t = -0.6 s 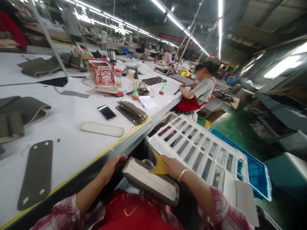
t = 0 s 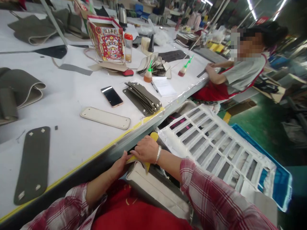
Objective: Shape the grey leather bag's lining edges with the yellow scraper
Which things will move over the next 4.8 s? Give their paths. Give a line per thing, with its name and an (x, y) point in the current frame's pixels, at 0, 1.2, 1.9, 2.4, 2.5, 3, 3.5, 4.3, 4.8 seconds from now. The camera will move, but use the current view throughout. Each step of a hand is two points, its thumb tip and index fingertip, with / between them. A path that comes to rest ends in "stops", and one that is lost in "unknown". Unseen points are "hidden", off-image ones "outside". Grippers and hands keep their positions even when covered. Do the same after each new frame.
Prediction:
grey leather bag with cream lining: (158, 190) (162, 192) (160, 197) (157, 195) (153, 189) (155, 192) (156, 194) (158, 200) (161, 203)
yellow plastic scraper: (148, 152) (152, 154) (156, 172) (154, 165) (154, 170) (163, 158) (165, 175) outside (125, 214)
left hand: (128, 149)/(141, 158) (141, 155)/(142, 166) (141, 150)/(150, 167) (149, 153)/(150, 144) (151, 161)/(152, 143) (151, 157)/(153, 143) (144, 151)/(145, 150) (140, 172)/(142, 168) (128, 161)/(143, 164)
right hand: (131, 152)/(139, 152) (139, 158)/(141, 158) (146, 162)/(148, 164) (141, 158)/(144, 160) (142, 160)/(143, 161) (145, 159)/(146, 157) (158, 162)/(157, 160) (151, 226)/outside (128, 208)/(128, 208)

